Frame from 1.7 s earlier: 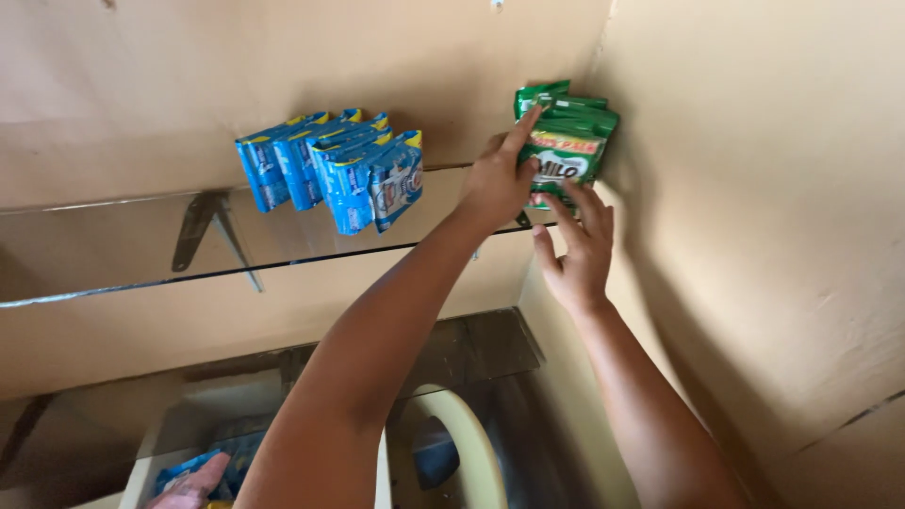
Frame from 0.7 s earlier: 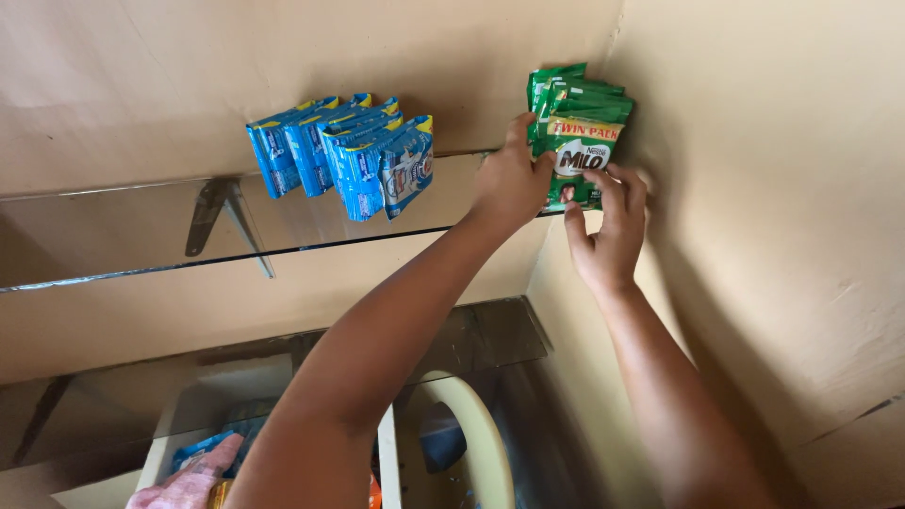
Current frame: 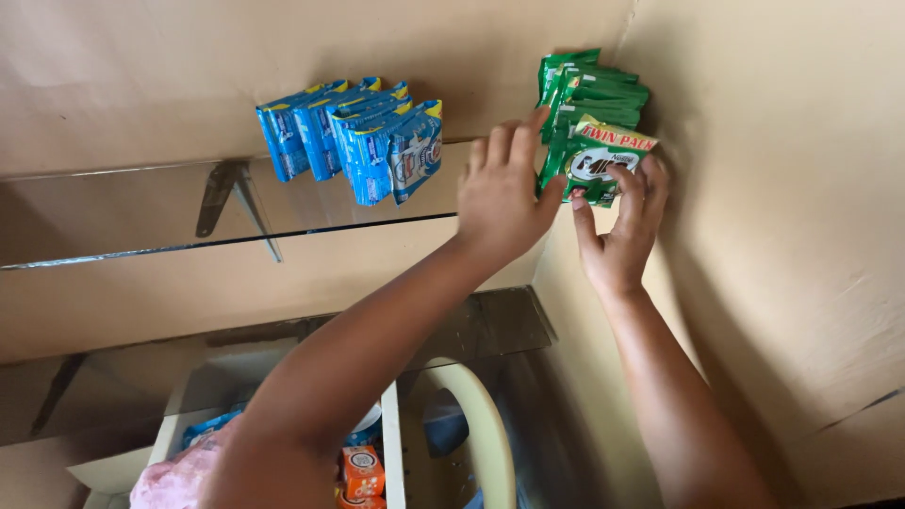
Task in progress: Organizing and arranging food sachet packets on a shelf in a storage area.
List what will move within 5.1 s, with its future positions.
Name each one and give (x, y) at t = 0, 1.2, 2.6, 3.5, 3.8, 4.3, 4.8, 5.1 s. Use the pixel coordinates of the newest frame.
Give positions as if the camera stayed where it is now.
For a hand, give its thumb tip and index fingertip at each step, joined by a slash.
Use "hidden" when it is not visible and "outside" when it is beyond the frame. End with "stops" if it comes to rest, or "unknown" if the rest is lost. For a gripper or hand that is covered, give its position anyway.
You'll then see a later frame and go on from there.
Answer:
strip of blue Bear Brand milk sachets: (355, 139) (526, 126) (516, 128) (503, 122) (487, 122) (485, 126) (480, 118) (477, 123)
strip of green Milo sachets: (594, 130) (615, 112) (618, 127) (607, 110) (599, 113) (598, 124) (590, 109) (591, 116)
left hand: (557, 181)/(538, 106) (531, 166)/(461, 86) (524, 187)/(511, 109) (554, 203)/(551, 136) (539, 212)/(533, 140) (523, 198)/(519, 135) (539, 211)/(550, 142) (531, 210)/(541, 146)
right hand: (577, 196)/(611, 166) (593, 176)/(621, 141) (585, 196)/(638, 160) (585, 157)/(604, 112) (545, 167)/(575, 107) (578, 177)/(604, 140) (543, 191)/(562, 146) (546, 199)/(567, 153)

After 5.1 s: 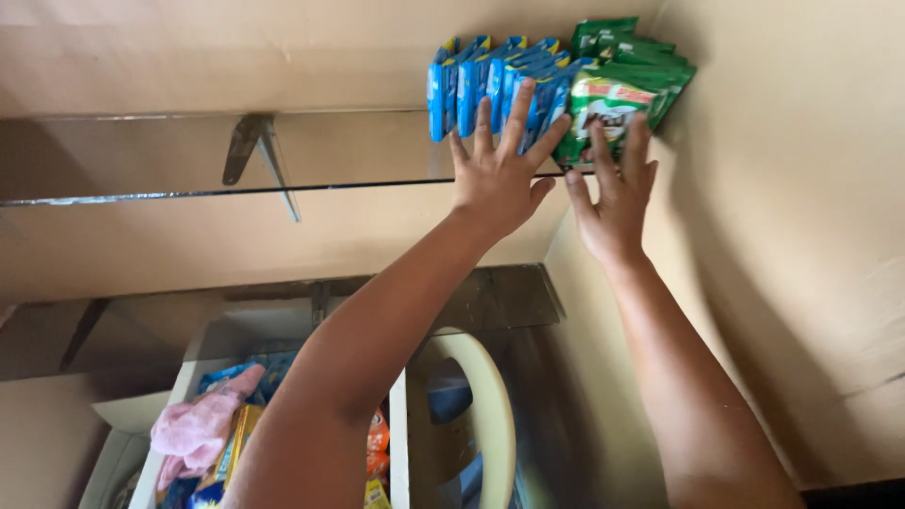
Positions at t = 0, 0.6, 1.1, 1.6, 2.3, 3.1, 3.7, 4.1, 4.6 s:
strip of blue Bear Brand milk sachets: (503, 89) (498, 92) (498, 92) (498, 92) (470, 80) (453, 91) (450, 108) (466, 94) (578, 111)
strip of green Milo sachets: (622, 88) (627, 103) (618, 131) (620, 150) (612, 92) (581, 84) (560, 97) (606, 86) outside
left hand: (552, 184)/(568, 117) (553, 203)/(578, 146) (565, 232)/(562, 163) (564, 246)/(570, 231) (543, 118)/(558, 59) (477, 143)/(410, 10) (462, 163)/(415, 50) (480, 151)/(435, 48) (611, 165)/(573, 73)
right hand: (569, 174)/(594, 126) (593, 182)/(618, 171) (589, 238)/(617, 211) (566, 257)/(592, 227) (595, 139)/(677, 83) (560, 104)/(623, 5) (560, 78)/(574, 40) (614, 63)/(636, 33) (751, 0)/outside

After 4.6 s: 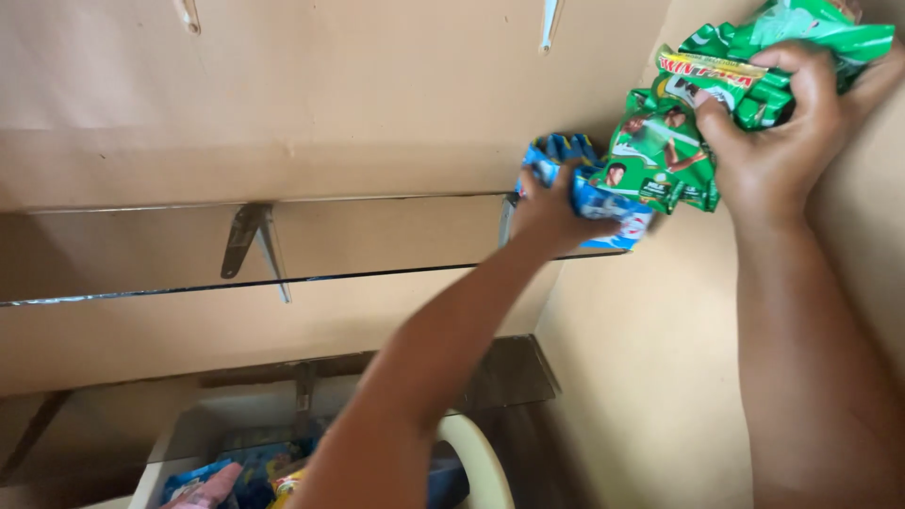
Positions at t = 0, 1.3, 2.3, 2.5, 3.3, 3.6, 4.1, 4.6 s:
strip of blue Bear Brand milk sachets: (583, 191) (539, 203) outside outside outside outside outside outside
strip of green Milo sachets: (721, 106) (653, 203) outside outside outside stops
left hand: (615, 236)/(573, 158) (521, 228)/(507, 188) outside outside outside outside outside outside
right hand: (726, 112)/(761, 90) (669, 195)/(711, 181) (365, 506)/(378, 458) (359, 499)/(380, 460) outside/(285, 507) outside outside/(295, 498) (312, 451)/(360, 404)

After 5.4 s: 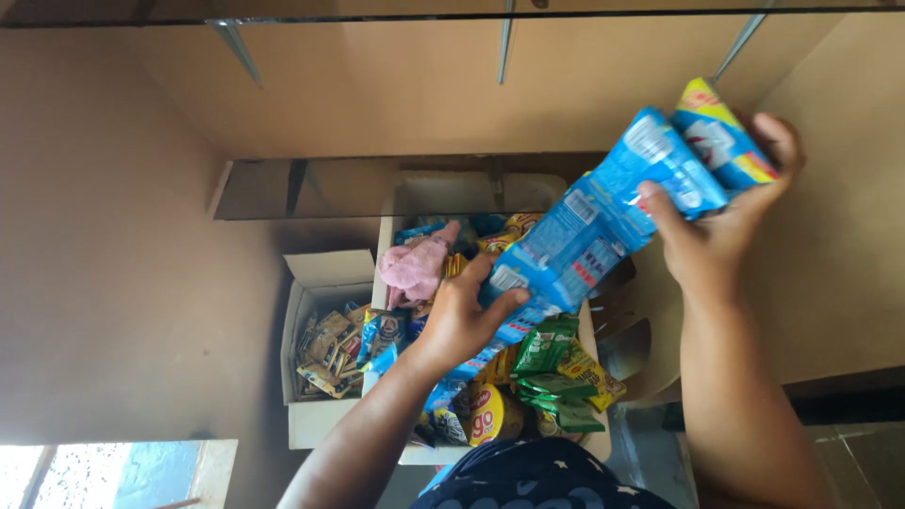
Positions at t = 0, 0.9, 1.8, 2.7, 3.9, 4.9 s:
strip of blue Bear Brand milk sachets: (591, 238) (601, 214) (608, 247) (665, 213) (674, 230) outside
left hand: (529, 299)/(508, 259) (510, 294)/(485, 219) (579, 213)/(561, 195) (538, 297)/(527, 248) (641, 224)/(623, 210) outside
right hand: (656, 189)/(766, 139) (680, 203)/(725, 148) (599, 319)/(728, 203) (794, 196)/(728, 140) (675, 286)/(762, 216) outside

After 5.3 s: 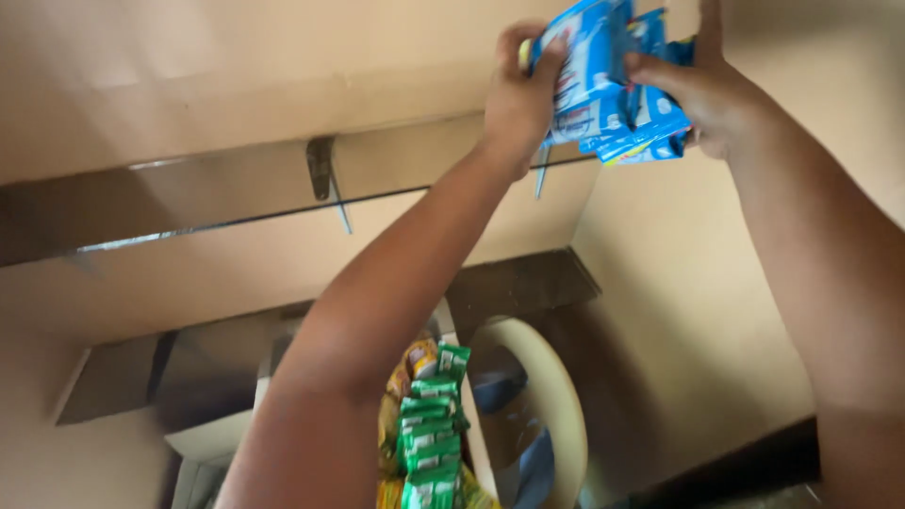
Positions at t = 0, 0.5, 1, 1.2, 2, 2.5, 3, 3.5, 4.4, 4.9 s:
strip of blue Bear Brand milk sachets: (611, 82) (582, 106) (596, 102) (596, 95) (594, 93) (599, 92) (599, 83) (601, 95) hidden hidden
strip of green Milo sachets: (433, 427) (433, 427) (433, 427) (433, 427) (433, 427) (433, 427) (433, 427) (433, 427) (433, 427) (444, 470)
left hand: (566, 43)/(550, 32) (512, 98)/(502, 93) (571, 139)/(578, 80) (572, 131)/(574, 74) (579, 123)/(559, 62) (591, 132)/(555, 43) (610, 110)/(580, 41) (580, 151)/(539, 65) (435, 504)/(433, 450) outside/(415, 470)
right hand: (636, 61)/(723, 6) (635, 52)/(654, 58) (630, 127)/(643, 68) (638, 112)/(655, 55) (634, 103)/(623, 75) (615, 108)/(625, 46) (617, 111)/(627, 51) (648, 147)/(693, 93) outside/(469, 466) (458, 480)/(457, 481)

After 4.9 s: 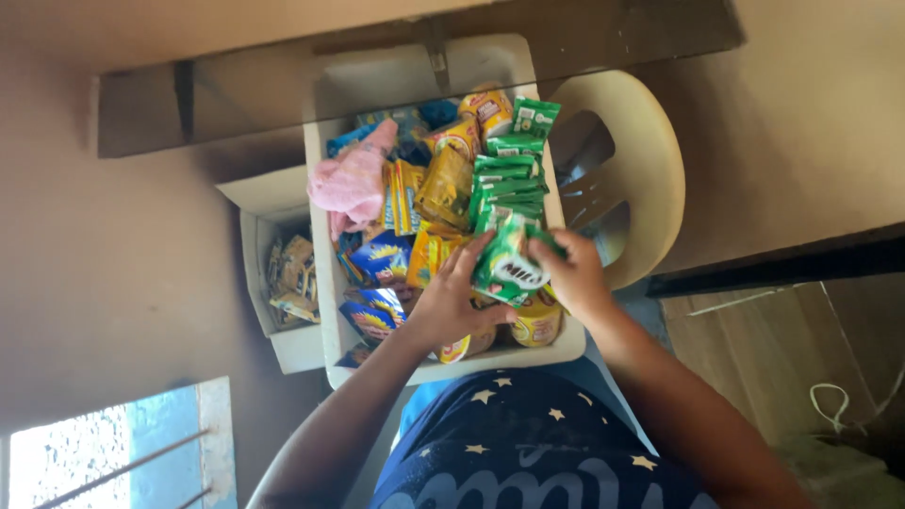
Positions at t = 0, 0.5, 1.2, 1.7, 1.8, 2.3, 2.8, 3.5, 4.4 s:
strip of green Milo sachets: (509, 233) (473, 278) (494, 245) (489, 247) (499, 229) (501, 234) (486, 279) (522, 288) (567, 208)
left hand: (516, 316)/(497, 235) (477, 260)/(427, 219) (434, 169)/(446, 142) (411, 188)/(447, 125) (408, 226)/(453, 137) (441, 180)/(449, 143) (455, 185)/(470, 120) (464, 165)/(486, 123) (487, 239)/(485, 98)
right hand: (531, 247)/(527, 247) (523, 264)/(487, 202) (558, 171)/(533, 119) (533, 193)/(533, 120) (555, 182)/(561, 91) (613, 145)/(565, 94) (559, 305)/(545, 107) (529, 279)/(574, 128) (597, 181)/(643, 68)

